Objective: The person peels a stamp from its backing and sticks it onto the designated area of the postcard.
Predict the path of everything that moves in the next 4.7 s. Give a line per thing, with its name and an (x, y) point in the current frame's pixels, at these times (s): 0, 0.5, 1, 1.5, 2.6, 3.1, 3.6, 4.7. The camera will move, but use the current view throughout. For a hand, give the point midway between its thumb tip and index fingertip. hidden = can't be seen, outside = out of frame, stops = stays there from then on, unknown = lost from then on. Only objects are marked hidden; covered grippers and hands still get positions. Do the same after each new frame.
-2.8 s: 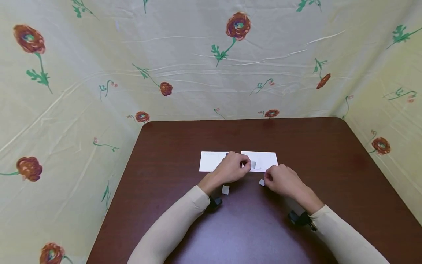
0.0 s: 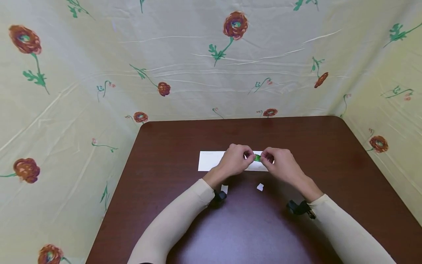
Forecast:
green postage stamp: (258, 158) (266, 150) (271, 149) (272, 153) (271, 156) stops
left hand: (247, 157) (255, 151) (261, 149) (261, 152) (261, 154) stops
right hand: (255, 158) (262, 151) (267, 149) (269, 152) (268, 155) stops

